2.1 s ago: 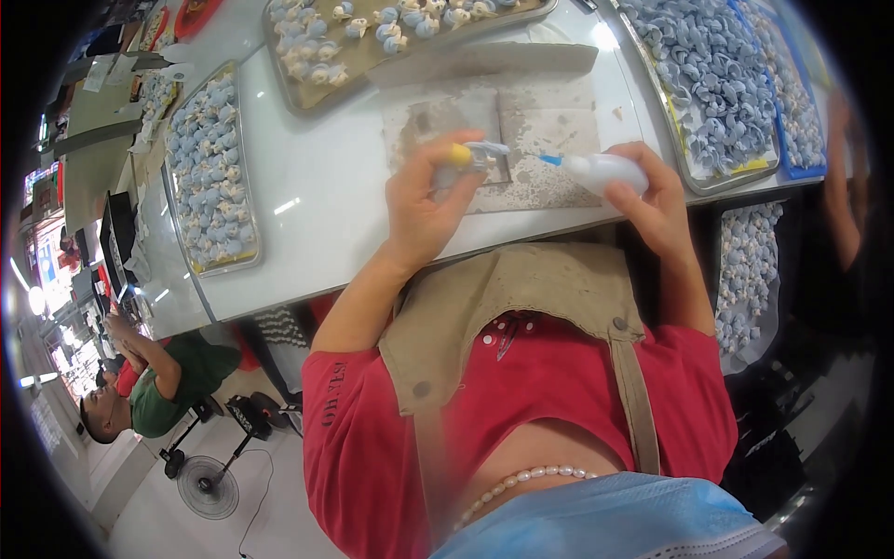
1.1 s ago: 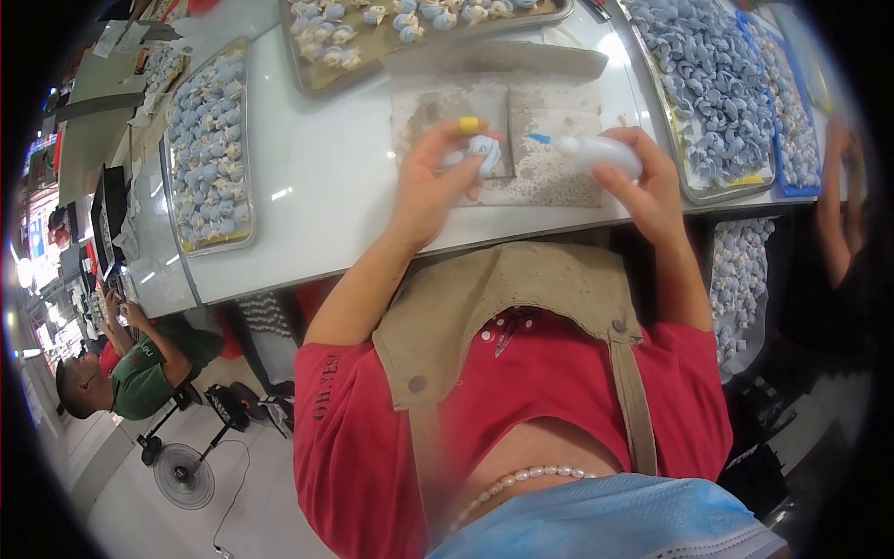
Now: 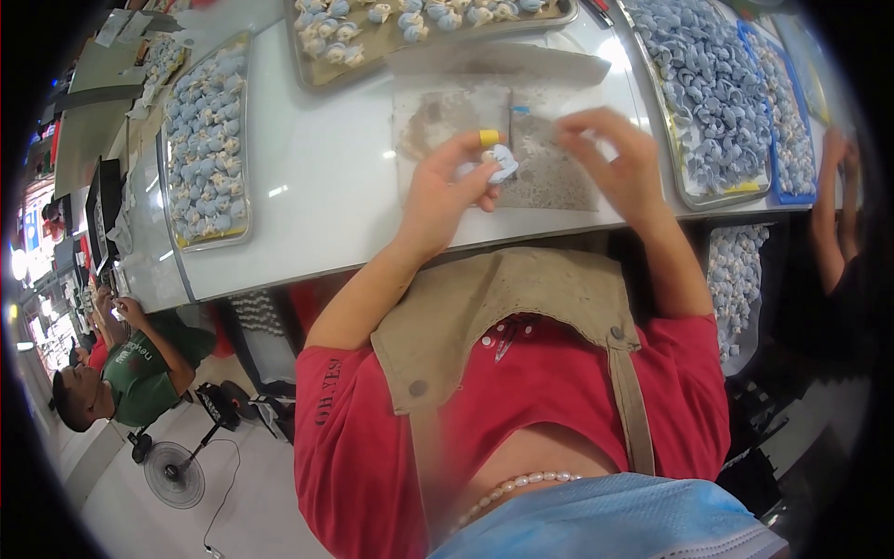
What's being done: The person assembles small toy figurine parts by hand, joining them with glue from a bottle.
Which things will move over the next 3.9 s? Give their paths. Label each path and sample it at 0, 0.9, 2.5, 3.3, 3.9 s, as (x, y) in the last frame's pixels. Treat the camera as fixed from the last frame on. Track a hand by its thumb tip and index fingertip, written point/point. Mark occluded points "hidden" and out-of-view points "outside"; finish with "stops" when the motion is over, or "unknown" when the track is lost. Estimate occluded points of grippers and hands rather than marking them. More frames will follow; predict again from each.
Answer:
pale blue and cream toy figurine: (496, 165) (511, 177) (532, 183) (536, 191) (539, 200)
left hand: (494, 168)/(498, 135) (516, 187)/(512, 161) (539, 194)/(534, 150) (542, 202)/(535, 165) (546, 216)/(541, 185)
right hand: (573, 134)/(575, 112) (542, 168)/(532, 157) (600, 172)/(591, 153) (579, 190)/(570, 180) (579, 202)/(569, 189)

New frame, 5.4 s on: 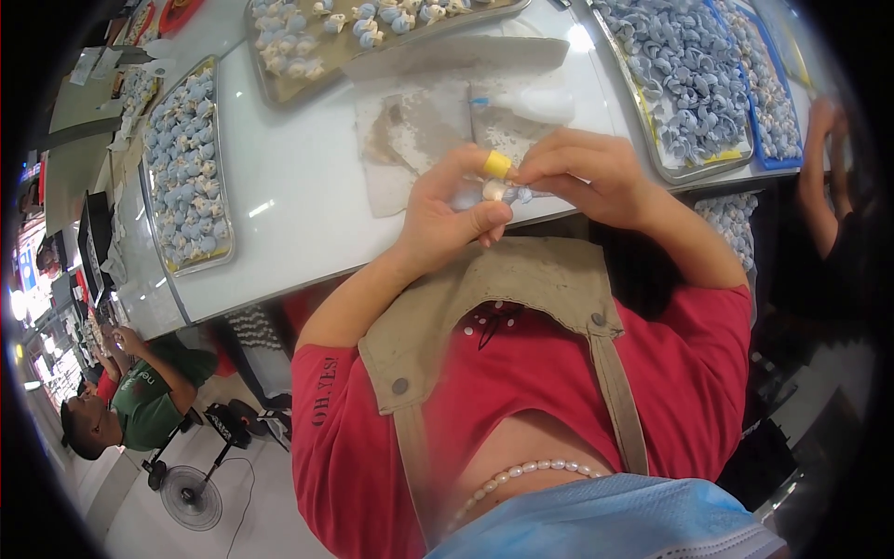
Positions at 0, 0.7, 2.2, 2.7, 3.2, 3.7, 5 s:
pale blue and cream toy figurine: (497, 190) (497, 191) (465, 175) (467, 187) (471, 193) (488, 216) (471, 185)
left hand: (512, 210)/(498, 172) (515, 215)/(491, 177) (475, 189)/(460, 152) (484, 206)/(460, 176) (487, 220)/(474, 173) (502, 241)/(491, 196) (491, 207)/(462, 161)
right hand: (538, 182)/(529, 174) (527, 177)/(528, 179) (511, 171)/(491, 156) (507, 178)/(488, 169) (514, 197)/(498, 180) (523, 208)/(507, 194) (504, 177)/(484, 158)

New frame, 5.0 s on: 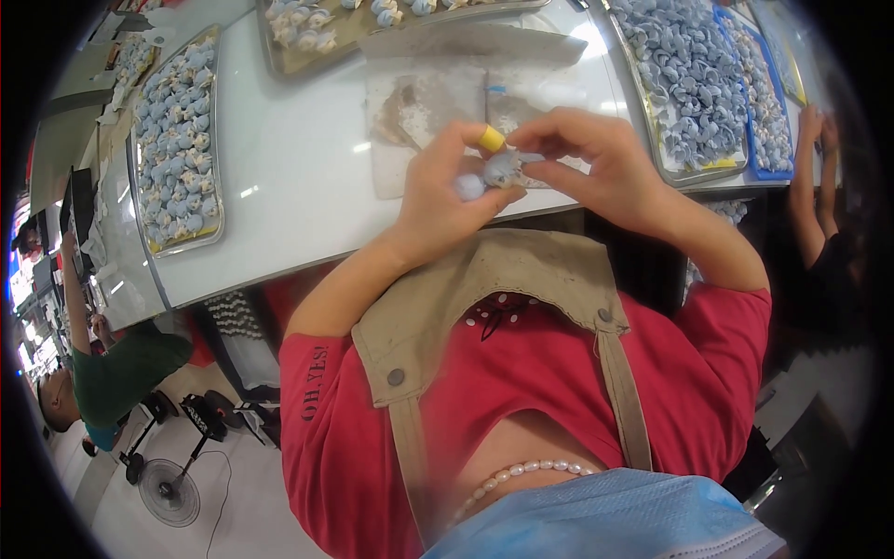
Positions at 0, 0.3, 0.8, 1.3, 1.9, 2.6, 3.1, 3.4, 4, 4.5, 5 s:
pale blue and cream toy figurine: (501, 170) (501, 165) (504, 168) (505, 176) (496, 185) (487, 182) (476, 184) (478, 178) (461, 157) (465, 142) (475, 139)
left hand: (517, 195)/(491, 145) (517, 193)/(491, 141) (516, 185)/(510, 148) (518, 185)/(521, 160) (513, 203)/(510, 159) (500, 199)/(487, 168) (491, 199)/(476, 172) (489, 195)/(474, 167) (469, 178)/(459, 150) (447, 146)/(457, 113) (459, 143)/(468, 109)
right hand: (538, 165)/(521, 143) (539, 164)/(520, 143) (545, 170)/(543, 157) (543, 180)/(539, 174) (541, 194)/(534, 184) (528, 183)/(520, 178) (514, 178)/(509, 174) (518, 171)/(513, 169) (502, 159)/(497, 146) (505, 158)/(507, 147) (508, 154)/(510, 130)

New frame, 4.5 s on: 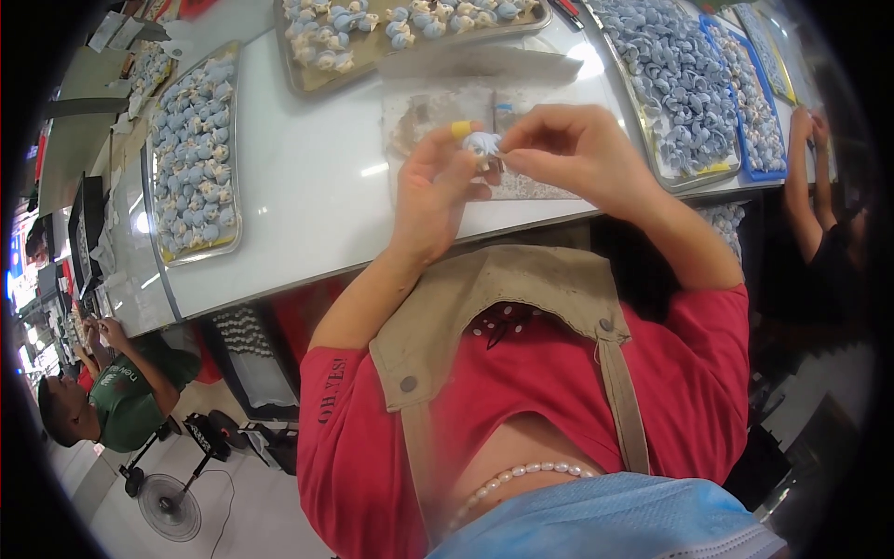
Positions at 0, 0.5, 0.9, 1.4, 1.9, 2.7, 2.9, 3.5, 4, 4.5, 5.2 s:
pale blue and cream toy figurine: (483, 148) (491, 145) (501, 148) (493, 139) (490, 126) (489, 131) (482, 127) (466, 124) (464, 116) (464, 120) (474, 127)
left hand: (468, 151)/(474, 123) (478, 149)/(484, 120) (490, 148)/(503, 133) (478, 138)/(491, 129) (483, 130)/(487, 114) (474, 129)/(486, 128) (457, 119)/(474, 127) (448, 122)/(462, 119) (432, 108)/(463, 110) (432, 109)/(459, 111) (444, 109)/(474, 113)
right hand: (519, 161)/(520, 152) (521, 157)/(523, 137) (534, 157)/(530, 143) (519, 137)/(513, 130) (515, 126)/(508, 120) (505, 128)/(504, 128) (496, 122)/(496, 122) (481, 114)/(480, 117) (496, 109)/(489, 96) (506, 114)/(496, 105) (524, 117)/(506, 104)

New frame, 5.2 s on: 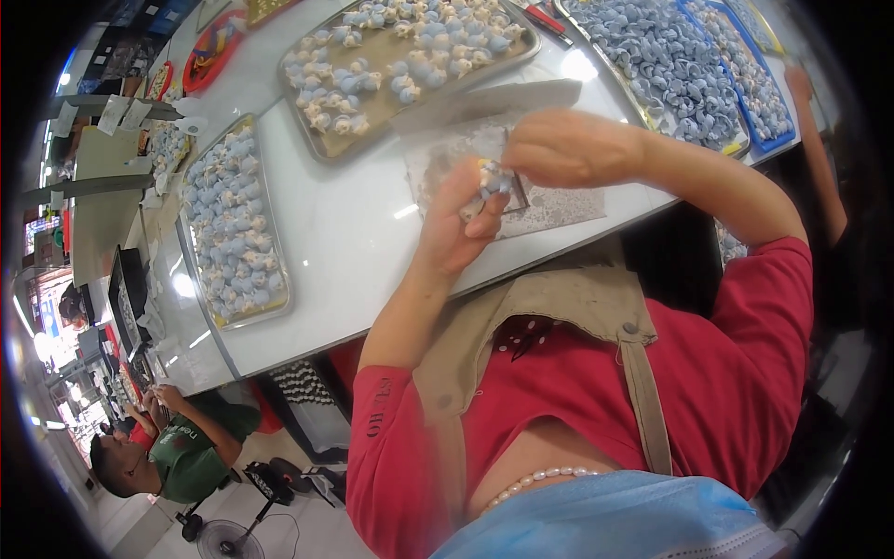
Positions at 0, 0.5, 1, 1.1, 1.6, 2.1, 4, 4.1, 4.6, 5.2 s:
white glue bottle with blue nozzle: hidden (568, 138) (568, 138) (567, 136) (601, 147) (611, 175) (594, 179) stops
pale blue and cream toy figurine: (492, 179) (507, 177) (496, 164) (492, 163) (491, 155) (503, 158) stops
left hand: (461, 167)/(489, 165) (480, 175)/(500, 155) (479, 173)/(486, 139) (477, 171)/(487, 137) (484, 168)/(480, 135) (504, 182)/(486, 145) (509, 187)/(496, 150) stops
right hand: (534, 160)/(515, 153) (620, 113)/(621, 114) (597, 124)/(593, 102) (583, 138)/(580, 112) (600, 164)/(602, 146) (608, 189)/(617, 167) (594, 185)/(606, 167) stops

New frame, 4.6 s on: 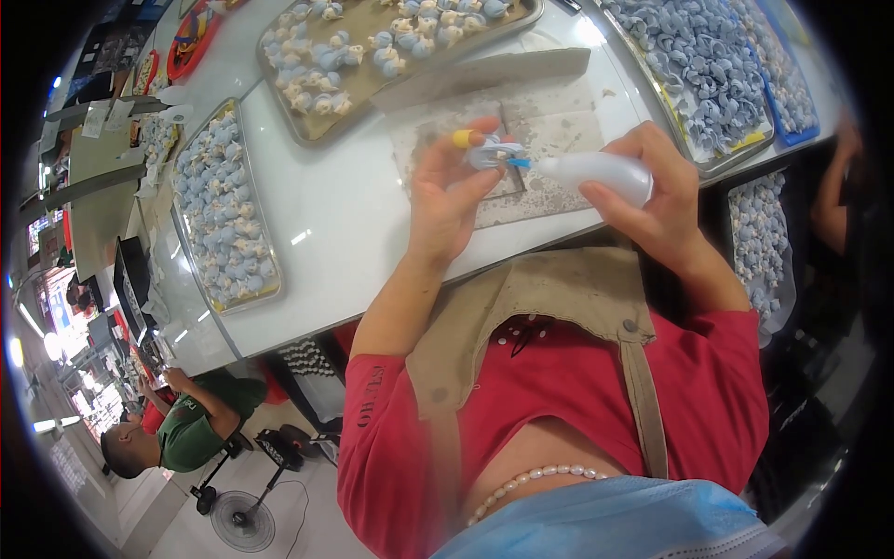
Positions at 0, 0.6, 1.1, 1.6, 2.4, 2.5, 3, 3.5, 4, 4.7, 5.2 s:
white glue bottle with blue nozzle: (598, 175) (596, 174) (594, 174) (596, 175) (611, 148) (589, 145) (581, 159) stops
pale blue and cream toy figurine: (492, 154) (492, 154) hidden hidden (495, 177) (498, 176) (518, 175) (530, 176) (543, 174) (553, 193) (556, 210)
tiny cream figurine part: (608, 92) (608, 92) (608, 92) (608, 92) (608, 92) (608, 92) (608, 92) (608, 92) (590, 121) (554, 175) hidden

